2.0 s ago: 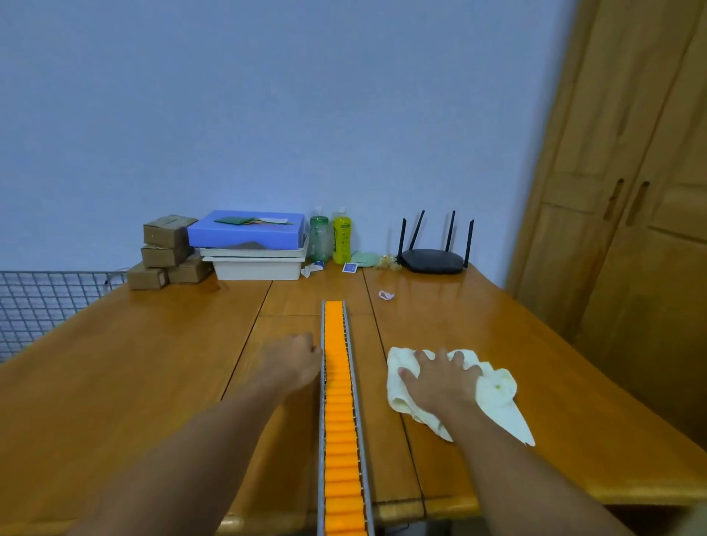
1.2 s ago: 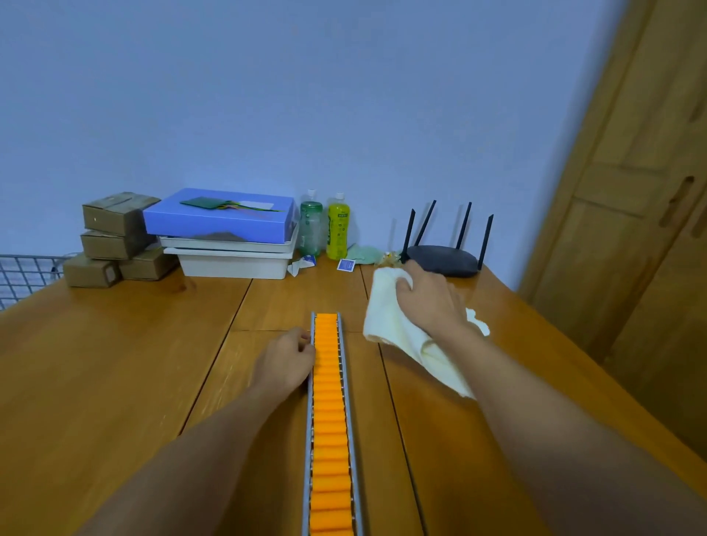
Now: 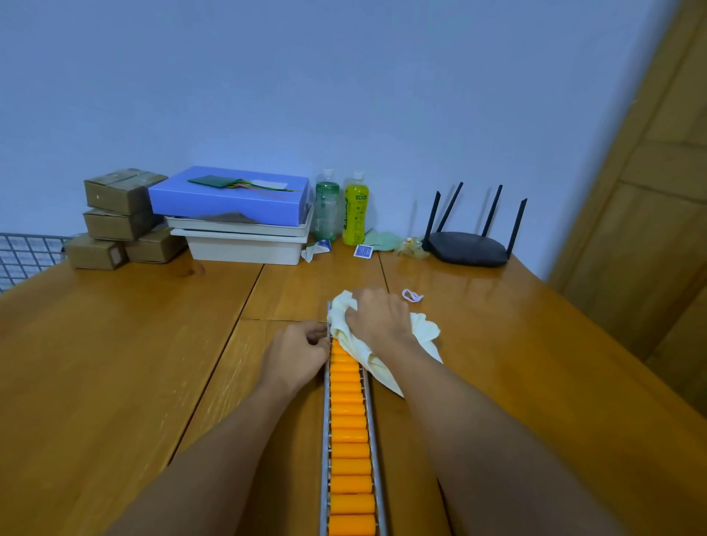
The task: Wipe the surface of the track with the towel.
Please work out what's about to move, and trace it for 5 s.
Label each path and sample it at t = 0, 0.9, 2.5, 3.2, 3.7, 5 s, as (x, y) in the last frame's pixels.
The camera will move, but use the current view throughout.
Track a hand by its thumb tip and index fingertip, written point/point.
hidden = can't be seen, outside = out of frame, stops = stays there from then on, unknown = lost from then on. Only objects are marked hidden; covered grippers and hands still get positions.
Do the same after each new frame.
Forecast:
white towel: (378, 345) (357, 393) (381, 471) (455, 484) outside outside
orange roller track: (348, 407) (348, 417) (347, 461) (348, 443) (351, 461) (351, 466)
left hand: (328, 336)/(333, 323) (324, 333)/(317, 356) (313, 410)/(324, 415) (328, 419)/(325, 399) (330, 485)/(327, 452) outside/(327, 516)
right hand: (352, 304)/(358, 302) (331, 330)/(340, 329) (329, 384)/(337, 379) (387, 409)/(395, 408) (423, 406)/(437, 418) outside

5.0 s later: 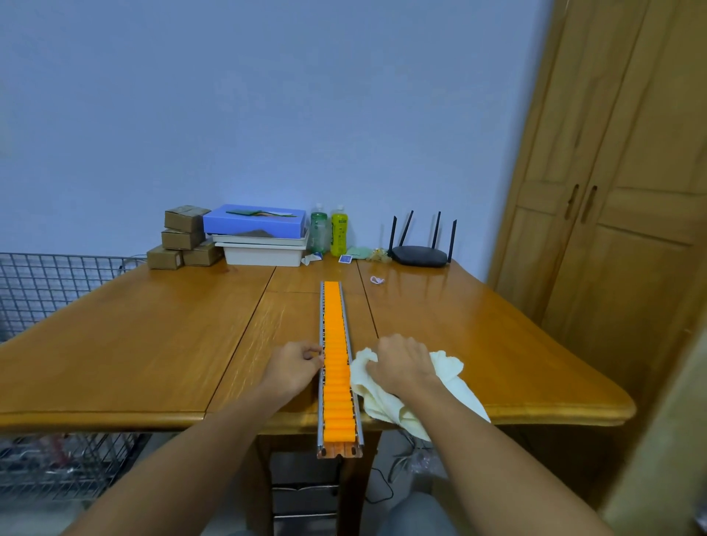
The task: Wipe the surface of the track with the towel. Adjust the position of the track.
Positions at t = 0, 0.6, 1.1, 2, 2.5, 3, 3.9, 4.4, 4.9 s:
white towel: (414, 392) (350, 393) (378, 428) (433, 400) (416, 342) (409, 322) (417, 344) (418, 343) (412, 339)
orange roller track: (336, 356) (335, 310) (335, 331) (336, 352) stops
left hand: (321, 356)/(322, 346) (317, 393)/(319, 397) (324, 392)/(329, 396) (315, 371)/(320, 373) (306, 320)/(308, 327) (309, 303)/(310, 307) (315, 316)/(318, 322) stops
right hand: (372, 355)/(384, 361) (333, 347)/(339, 348) (329, 379)/(338, 373) (394, 352)/(410, 357) (386, 300)/(400, 307) (382, 284)/(385, 280) (379, 318)/(389, 306) (377, 316)/(390, 304) (378, 291)/(383, 296)

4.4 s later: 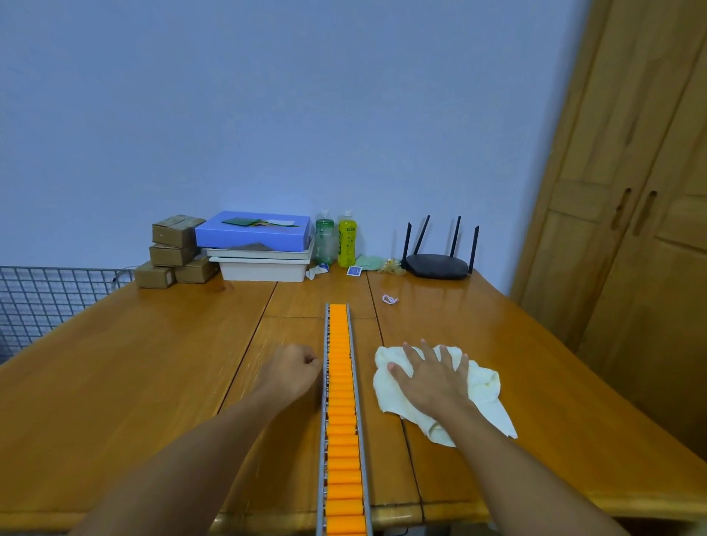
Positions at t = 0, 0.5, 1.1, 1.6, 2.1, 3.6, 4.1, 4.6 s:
orange roller track: (341, 396) (341, 396) (342, 385) (337, 378) (337, 379) (341, 405) (343, 407) (344, 435)
left hand: (316, 359)/(320, 367) (318, 357)/(322, 363) (326, 331)/(327, 324) (341, 312)/(342, 300) (339, 315)/(337, 311) (342, 384)/(338, 383) (342, 433)/(340, 429) (339, 516)/(339, 518)
right hand: (392, 359)/(406, 339) (393, 329)/(399, 333) (359, 314)/(356, 309) (387, 314)/(385, 312) (385, 319)/(382, 317) (413, 373)/(410, 367) (409, 413)/(408, 401) (425, 477)/(418, 455)

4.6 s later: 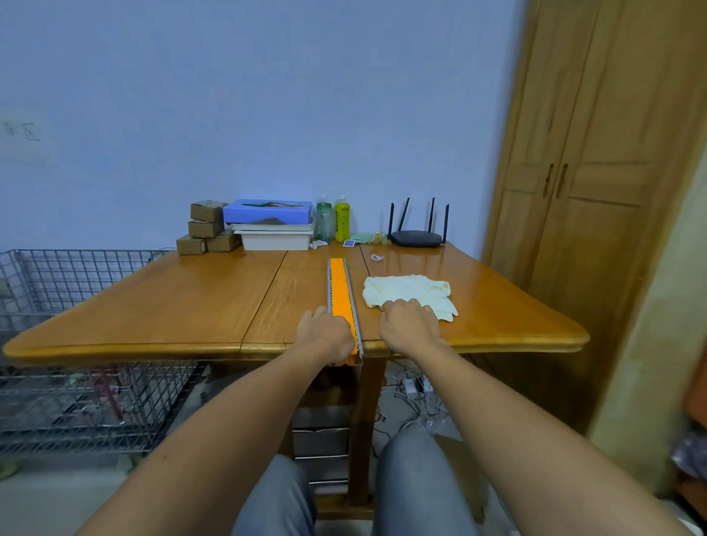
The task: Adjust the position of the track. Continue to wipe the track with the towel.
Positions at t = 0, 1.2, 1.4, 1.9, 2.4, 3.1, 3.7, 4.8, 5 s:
white towel: (410, 293) (410, 293) (410, 293) (409, 292) (411, 305) (411, 306) (373, 261) (369, 281) (381, 283)
left hand: (341, 330)/(341, 339) (338, 329)/(337, 322) (330, 316)/(328, 315) (328, 290)/(326, 300) (330, 284)/(327, 291) (328, 274)/(328, 278) (326, 267)/(328, 269) (326, 266)/(331, 268) (326, 268)/(329, 276)
right hand: (389, 308)/(387, 307) (404, 311)/(410, 316) (402, 300)/(407, 306) (387, 285)/(398, 281) (375, 282)/(390, 274) (377, 276)/(383, 277) (351, 228)/(354, 229) (346, 259)/(348, 257) (359, 259)/(360, 259)

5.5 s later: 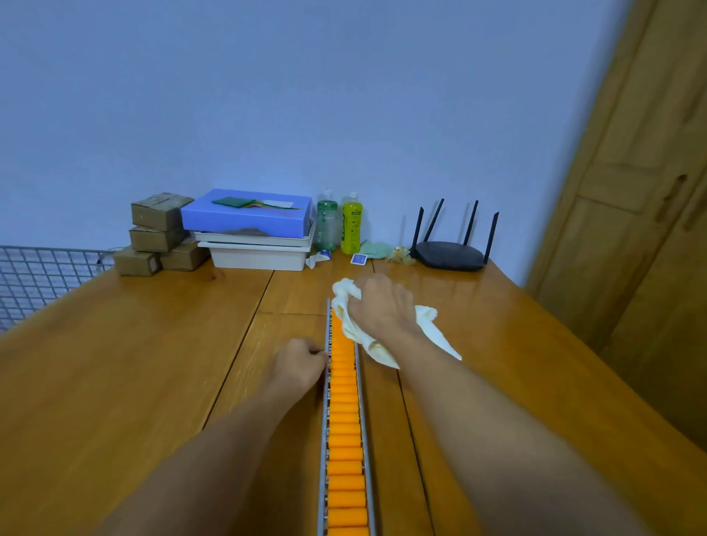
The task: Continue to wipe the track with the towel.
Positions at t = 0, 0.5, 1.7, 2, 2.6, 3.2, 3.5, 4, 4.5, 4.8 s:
white towel: (384, 329) (371, 368) (413, 379) (377, 402) (392, 424) (432, 457) (377, 497) (392, 514) outside outside
orange roller track: (344, 398) (344, 403) (345, 419) (345, 428) (345, 428) (346, 439) (346, 457) (344, 444) (346, 456) (345, 468)
left hand: (324, 349)/(327, 352) (314, 363)/(315, 374) (323, 397)/(324, 395) (314, 419)/(314, 426) (321, 413)/(316, 435) (323, 464)/(310, 489) (317, 501)/(312, 528) (305, 500)/(305, 532) (322, 515)/outside outside
right hand: (359, 296)/(357, 293) (334, 340)/(337, 327) (376, 340)/(375, 330) (334, 367)/(335, 352) (352, 390)/(356, 377) (403, 411)/(402, 417) (324, 450)/(328, 427) (336, 475)/(341, 444) (412, 491)/(414, 487) (406, 489)/(418, 474)

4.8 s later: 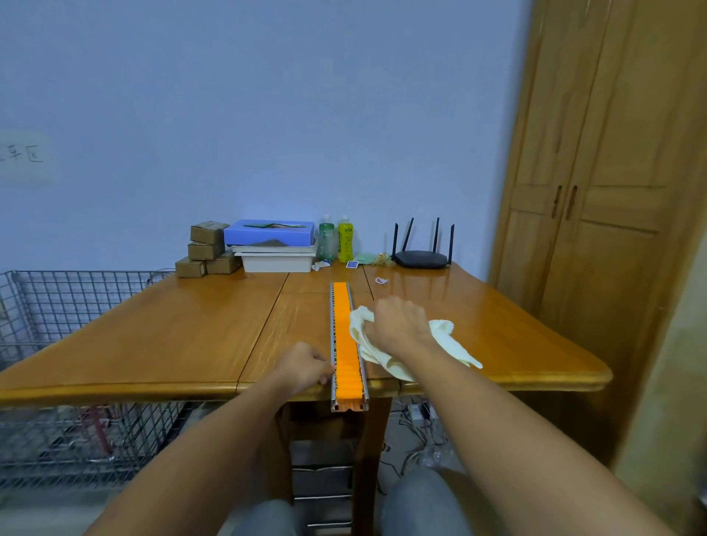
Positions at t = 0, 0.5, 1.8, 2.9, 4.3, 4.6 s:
white towel: (403, 345) (381, 382) (427, 357) (404, 298) (374, 299) (374, 301)
left hand: (333, 364)/(331, 373) (321, 385)/(326, 398) (324, 349)/(325, 356) (325, 290)/(327, 294) (330, 294)/(330, 297) (330, 295)/(330, 298)
right hand: (372, 316)/(379, 315) (344, 363)/(344, 357) (389, 336)/(393, 336) (375, 281)/(375, 280) (354, 285)/(351, 280) (352, 288)/(357, 288)

